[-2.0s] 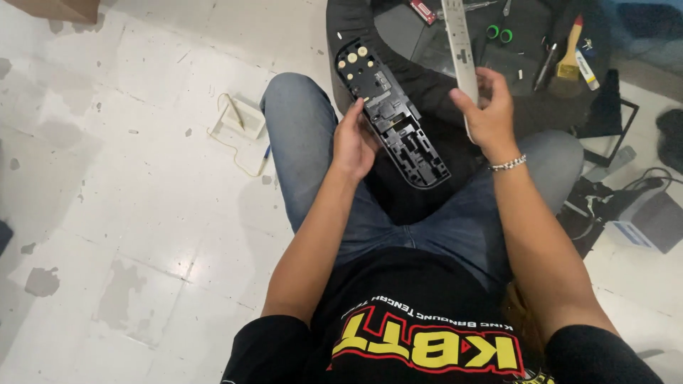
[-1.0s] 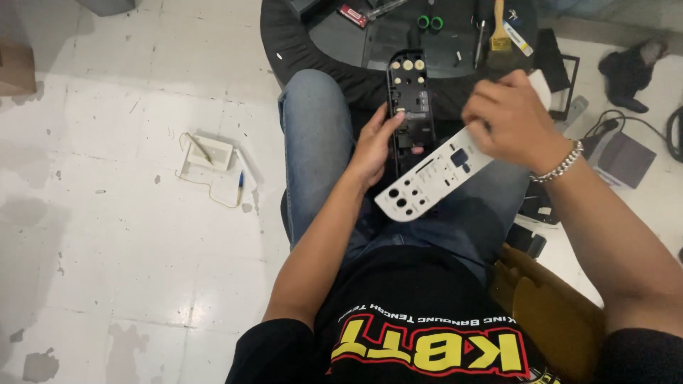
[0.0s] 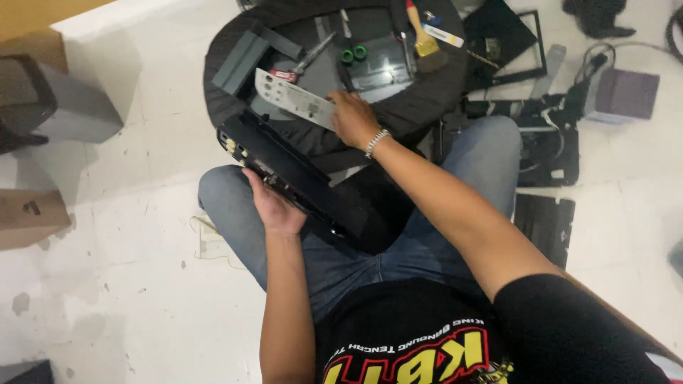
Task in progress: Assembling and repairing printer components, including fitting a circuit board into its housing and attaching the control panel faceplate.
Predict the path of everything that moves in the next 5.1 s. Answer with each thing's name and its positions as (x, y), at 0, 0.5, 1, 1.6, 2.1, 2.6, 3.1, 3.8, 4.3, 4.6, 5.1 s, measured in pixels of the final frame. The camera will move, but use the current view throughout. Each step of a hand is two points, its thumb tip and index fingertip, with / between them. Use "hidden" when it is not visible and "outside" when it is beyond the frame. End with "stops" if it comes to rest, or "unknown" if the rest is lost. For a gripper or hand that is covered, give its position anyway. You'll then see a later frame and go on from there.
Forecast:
black panel housing with green circuit board: (286, 176) (324, 141) (369, 102) (298, 160) (299, 197) (303, 169) (274, 171) (296, 183) (323, 173) (358, 202) (354, 234)
white control panel faceplate: (302, 102) (319, 103) (319, 103) (319, 103) (320, 101) (343, 101) (308, 154) (309, 154) (337, 172) (363, 202) (355, 237)
left hand: (244, 169)/(279, 149) (322, 126)/(333, 122) (362, 104)/(378, 103) (271, 139)/(286, 138) (268, 177)/(269, 180) (277, 173)/(270, 162) (261, 172)/(266, 158) (267, 173)/(273, 156) (311, 186)/(296, 162) (334, 218)/(319, 183) (309, 233)/(310, 213)
right hand: (333, 116)/(328, 97) (347, 153)/(348, 137) (374, 153)/(383, 120) (342, 153)/(346, 128) (351, 145)/(354, 128) (365, 157)/(378, 123) (344, 216)/(345, 173) (339, 224)/(342, 171) (332, 183)/(342, 151) (321, 180)/(324, 120) (326, 223)/(339, 135)

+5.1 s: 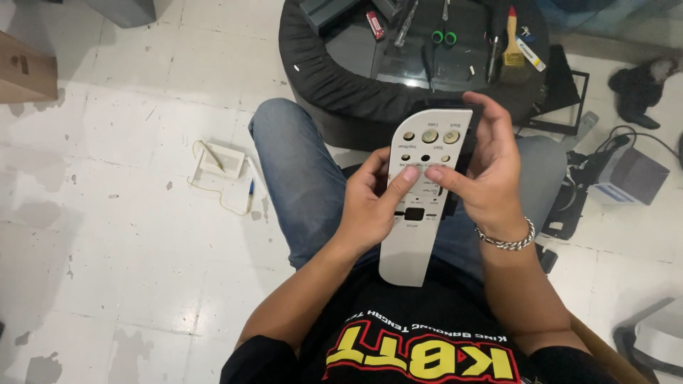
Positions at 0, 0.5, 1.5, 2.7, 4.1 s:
black panel housing with green circuit board: (454, 187) (468, 183) (427, 105) (391, 81) (416, 153)
white control panel faceplate: (418, 201) (428, 204) (395, 132) (415, 130) (450, 159)
left hand: (416, 169)/(414, 154) (430, 176)/(427, 158) (385, 146)/(385, 124) (411, 156)/(383, 123) (416, 179)/(394, 131)
right hand: (429, 168)/(473, 90) (470, 148)/(477, 93) (418, 180)/(436, 146) (507, 142)/(504, 115) (489, 71)/(482, 104)

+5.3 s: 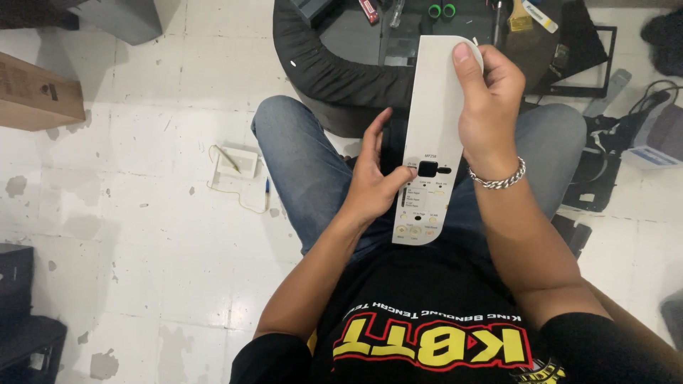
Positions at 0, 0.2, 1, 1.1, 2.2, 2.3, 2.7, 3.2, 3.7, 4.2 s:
black panel housing with green circuit board: (398, 141) (395, 141) (378, 137) (380, 135) (381, 137) (385, 137) (384, 135) (381, 136) (369, 139) (367, 209)
white control panel faceplate: (434, 144) (432, 144) (417, 135) (423, 130) (436, 125) (441, 125) (440, 123) (429, 124) (407, 131) (302, 311)
left hand: (412, 169)/(390, 111) (408, 167)/(387, 112) (392, 167)/(359, 102) (396, 166)/(361, 103) (398, 163)/(369, 97) (399, 165)/(371, 97) (404, 162)/(374, 94) (401, 164)/(374, 107) (391, 169)/(369, 108) (375, 197)/(379, 121)
right hand: (461, 48)/(463, 86) (457, 48)/(472, 90) (404, 167)/(414, 153) (406, 165)/(416, 152) (401, 169)/(412, 155) (400, 169)/(411, 155) (402, 169)/(414, 155) (393, 182)/(406, 155) (391, 182)/(402, 152) (384, 195)/(386, 175)

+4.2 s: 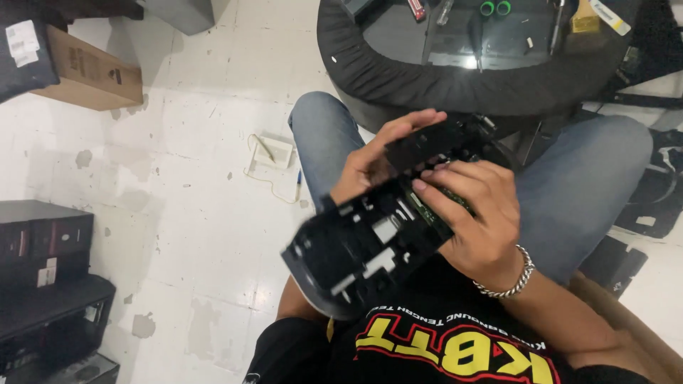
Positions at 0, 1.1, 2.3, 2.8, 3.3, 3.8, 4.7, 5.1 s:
black panel housing with green circuit board: (393, 213) (451, 224) (449, 126) (457, 127) (454, 128) (426, 132) (422, 139) (422, 144)
white control panel faceplate: (320, 306) (369, 327) (409, 99) (419, 99) (411, 95) hidden hidden hidden
left hand: (401, 203)/(412, 126) (399, 198)/(401, 209) (442, 142)/(430, 117) (452, 143)/(443, 130) (446, 144)/(437, 134) (429, 139)/(417, 128) (421, 135)/(415, 134) (422, 143)/(413, 140)
right hand: (411, 201)/(414, 182) (471, 231)/(460, 224) (461, 153)/(465, 135) (467, 148)/(476, 154) (462, 148)/(473, 157) (433, 147)/(446, 144) (630, 11)/(627, 3) outside

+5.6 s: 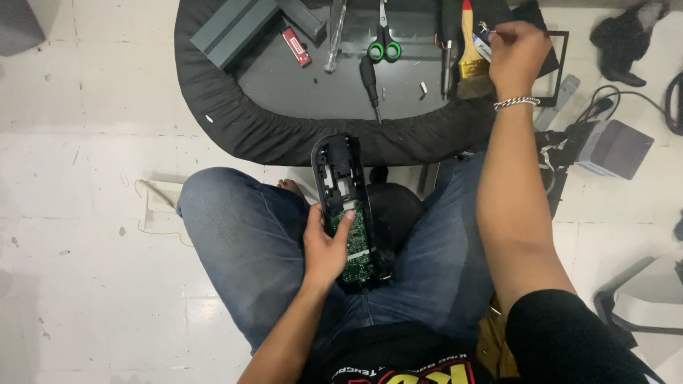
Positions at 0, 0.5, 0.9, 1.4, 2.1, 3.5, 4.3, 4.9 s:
black panel housing with green circuit board: (351, 211) (363, 200) (379, 213) (373, 214) (368, 219) (363, 219) (353, 218) (341, 209)
white control panel faceplate: hidden (332, 166) (353, 182) (346, 186) (343, 195) (337, 191) (324, 190) (303, 195)
small silver screw: (492, 32) (400, 186) (393, 224) (384, 222) (378, 217) (370, 218) hidden hidden
left hand: (349, 213)/(340, 205) (363, 202)/(350, 188) (374, 225)/(371, 198) (366, 224)/(355, 195) (368, 234)/(352, 202) (360, 232)/(343, 202) (349, 224)/(331, 197) (339, 212)/(311, 189)
right hand: (491, 30)/(493, 30) (400, 186)/(400, 182) (394, 223)/(398, 225) (389, 221)/(390, 222) (382, 217)/(385, 219) (376, 213)/(380, 219) (376, 213)/(375, 213) (371, 86)/(378, 79)

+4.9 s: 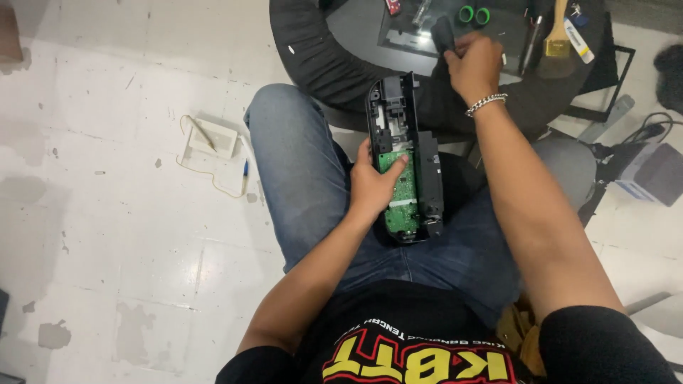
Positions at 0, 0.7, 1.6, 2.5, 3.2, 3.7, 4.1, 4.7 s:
black panel housing with green circuit board: (403, 158) (384, 168) (379, 166) (383, 167) (441, 76) (453, 55) (463, 75) (446, 78)
white control panel faceplate: (373, 135) (348, 137) (345, 138) (347, 139) (409, 31) (424, 8) (439, 29) hidden
black-handled screwdriver: (445, 41) (431, 159) (414, 164) (410, 162) (505, 79) (511, 44) (525, 38) (504, 57)
left hand: (404, 158)/(375, 136) (384, 168)/(359, 153) (383, 166)/(357, 151) (385, 165)/(360, 150) (443, 80)/(414, 53) (455, 51)/(429, 30) (465, 77)/(442, 59) (448, 74)/(426, 60)
right hand: (447, 52)/(456, 47) (422, 160)/(456, 134) (412, 162)/(431, 139) (435, 152)/(423, 130) (499, 72)/(525, 58) (517, 41)/(536, 29) (535, 37)/(532, 20) (489, 59)/(508, 58)

